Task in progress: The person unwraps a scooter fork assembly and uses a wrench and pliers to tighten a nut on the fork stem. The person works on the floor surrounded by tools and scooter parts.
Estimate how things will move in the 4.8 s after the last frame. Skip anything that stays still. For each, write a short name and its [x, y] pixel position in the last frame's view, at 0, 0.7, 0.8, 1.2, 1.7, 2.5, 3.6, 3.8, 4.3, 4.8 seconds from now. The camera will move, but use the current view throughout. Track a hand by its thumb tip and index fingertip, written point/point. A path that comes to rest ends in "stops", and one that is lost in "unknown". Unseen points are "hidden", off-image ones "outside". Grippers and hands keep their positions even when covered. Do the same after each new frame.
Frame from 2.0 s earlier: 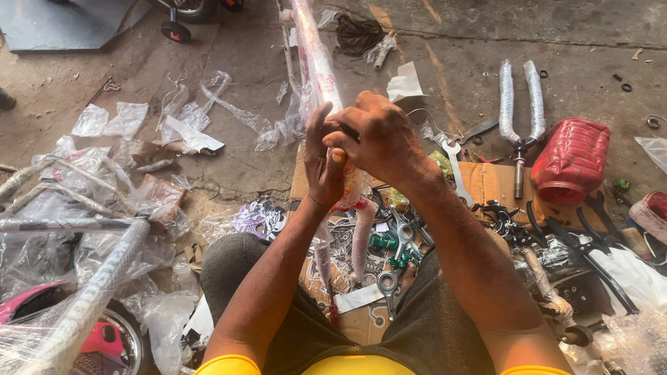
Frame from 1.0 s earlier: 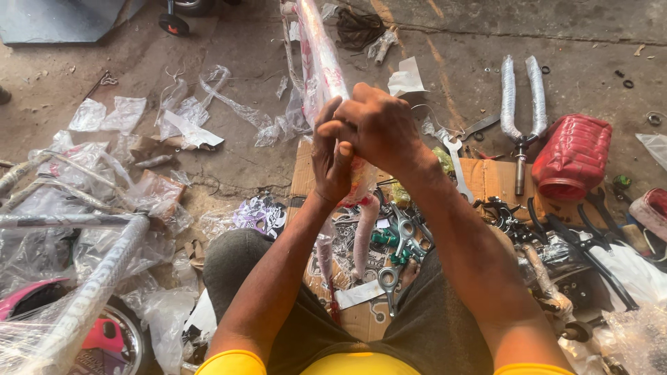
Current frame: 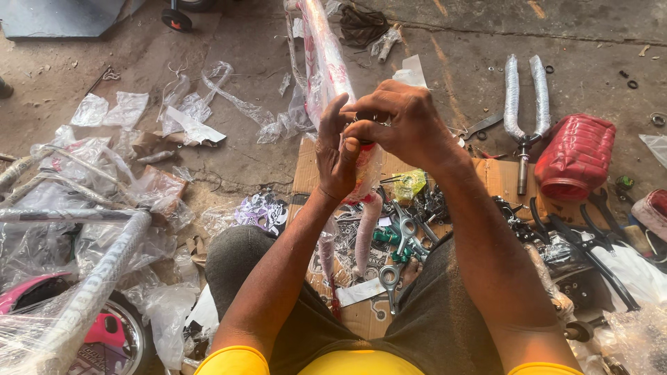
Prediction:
right hand: [352, 130]/[352, 110] [346, 124]/[351, 117] [337, 119]/[337, 112] [344, 125]/[335, 114] [351, 118]/[355, 104] [359, 114]/[362, 100] [347, 127]/[356, 106] [347, 129]/[339, 117] [349, 116]/[354, 100] [341, 130]/[351, 108]

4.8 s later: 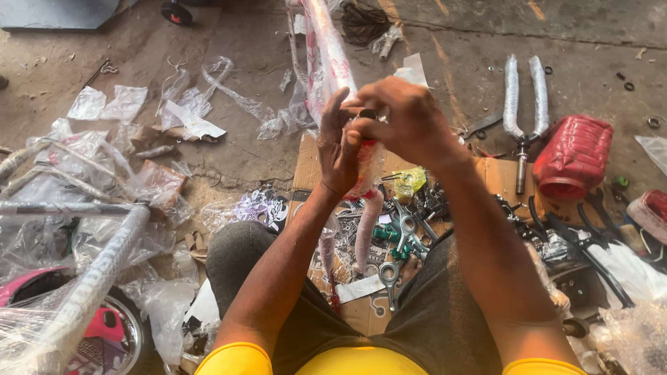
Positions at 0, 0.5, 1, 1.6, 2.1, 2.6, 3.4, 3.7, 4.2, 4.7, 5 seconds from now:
black headset nut: [365, 121] [363, 125] [360, 130] [361, 132] [359, 125] [359, 130] [352, 127] [352, 126] hidden hidden hidden
left hand: [352, 134]/[343, 91] [350, 136]/[342, 92] [350, 134]/[342, 91] [350, 134]/[343, 92] [349, 135]/[341, 91] [348, 134]/[340, 90] [343, 137]/[335, 93] [341, 136]/[330, 94] [339, 131]/[334, 96] stops
right hand: [347, 124]/[358, 102] [351, 118]/[343, 114] [355, 113]/[359, 104] [355, 115]/[353, 103] [350, 128]/[351, 110] [347, 117]/[353, 111] [356, 131]/[346, 117] stops

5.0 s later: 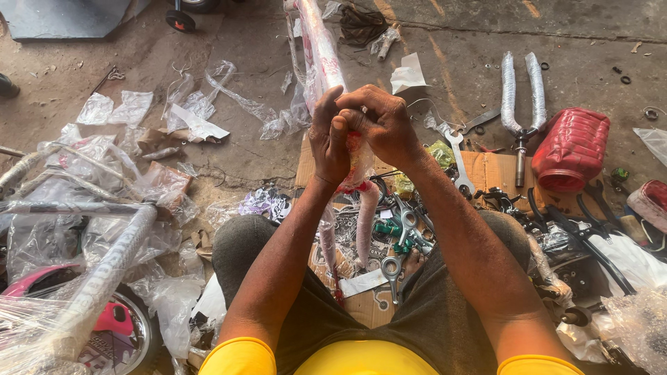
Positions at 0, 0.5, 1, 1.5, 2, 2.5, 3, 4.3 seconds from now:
plastic-wrapped pink and white frame with fork: [329, 75] [328, 74] [328, 73] [326, 74] [325, 74] [327, 70] [321, 71] [367, 153]
left hand: [337, 118]/[337, 89] [334, 115]/[337, 88] [334, 115]/[338, 87] [332, 116]/[336, 88] [332, 115]/[336, 89] [335, 112]/[334, 86] [327, 112]/[328, 86] [362, 112]/[361, 106]
right hand: [343, 115]/[341, 105] [342, 112]/[340, 104] [341, 112]/[341, 102] [340, 111]/[340, 103] [340, 111]/[339, 103] [349, 111]/[339, 101] [337, 108]/[332, 101] [438, 123]/[438, 126]

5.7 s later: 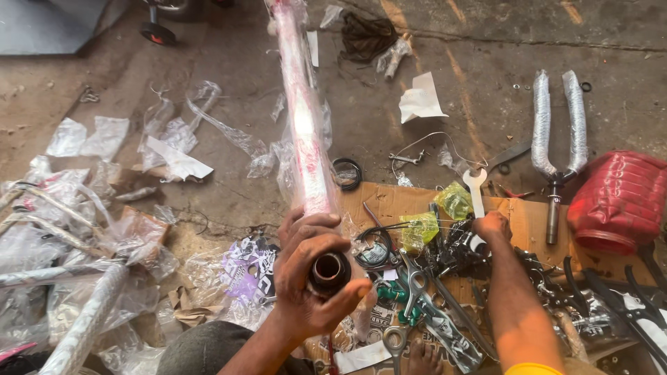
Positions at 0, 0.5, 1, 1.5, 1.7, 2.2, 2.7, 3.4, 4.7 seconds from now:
plastic-wrapped pink and white frame with fork: [313, 177] [298, 182] [297, 190] [294, 190] [291, 197] [310, 176] [312, 175] [308, 176] [311, 166]
black headset nut: [328, 275] [328, 275] [328, 275] [315, 262] [314, 263] [318, 245] [313, 255] [313, 245] [335, 213]
large flat double open-ended wrench: [478, 210] [496, 138] [394, 200] [407, 213] [432, 260] [363, 179] [417, 265] [429, 279] [368, 176]
left hand: [368, 284]/[345, 251] [359, 256]/[338, 236] [360, 256]/[340, 233] [356, 254]/[335, 228] [357, 262]/[327, 228] [357, 294]/[338, 269] [358, 291]/[340, 280] [358, 292]/[345, 274] [361, 284]/[344, 264]
right hand: [468, 224]/[481, 220] [519, 163]/[515, 150] [387, 169]/[382, 168] [418, 195]/[427, 192] [450, 264]/[456, 255] [370, 154]/[366, 155] [445, 291]/[439, 278] [440, 267]/[442, 261] [355, 146]/[356, 140]

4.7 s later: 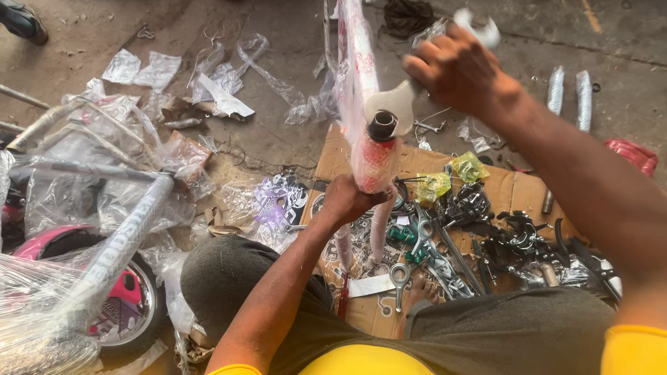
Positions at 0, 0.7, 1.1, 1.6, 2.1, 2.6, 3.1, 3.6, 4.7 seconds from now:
large flat double open-ended wrench: [429, 73] [461, 123] [473, 117] [448, 97] [455, 146] [470, 115] [464, 102] [421, 77] [470, 117]
right hand: [412, 67]/[413, 62] [453, 117]/[472, 125] [474, 123]/[480, 128] [432, 102]/[419, 91] [426, 160]/[425, 123] [462, 129]/[467, 127] [451, 97]/[452, 94] [408, 77]/[403, 74] [449, 111]/[448, 108]

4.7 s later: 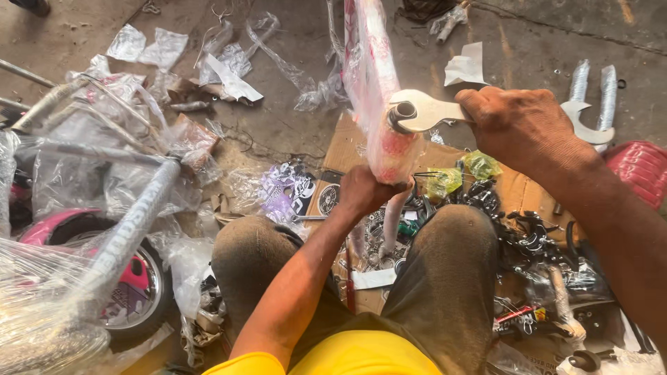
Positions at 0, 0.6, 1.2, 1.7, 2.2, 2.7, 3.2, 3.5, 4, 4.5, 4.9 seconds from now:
plastic-wrapped pink and white frame with fork: [384, 85] [350, 71] [350, 56] [365, 45] [363, 53] [366, 58] [364, 50] [373, 45] [378, 105] [355, 60] [394, 52]
black headset nut: [402, 117] [353, 108] [350, 102] [371, 103] [375, 91] [388, 79] [402, 54] [446, 37] stops
large flat double open-ended wrench: [495, 116] [460, 109] [435, 82] [446, 78] [456, 79] [463, 72] [452, 64] [419, 12] [406, 126] [397, 200] [393, 243]
left hand: [408, 188]/[384, 180] [371, 173]/[349, 161] [371, 169]/[345, 162] [380, 96]/[359, 54] [376, 131]/[349, 110] [377, 144]/[356, 139] [375, 140]/[350, 144] [389, 131]/[360, 121] [397, 134]/[376, 137] [375, 147]/[357, 145] [405, 146]/[382, 136]
right hand: [472, 109]/[471, 105] [450, 104]/[446, 103] [417, 70]/[422, 76] [425, 71]/[426, 74] [439, 68]/[441, 72] [436, 64]/[464, 77] [439, 54]/[456, 68] [389, 11]/[403, 9] [396, 197]/[401, 209] [415, 189]/[426, 177] [408, 204]/[424, 169]

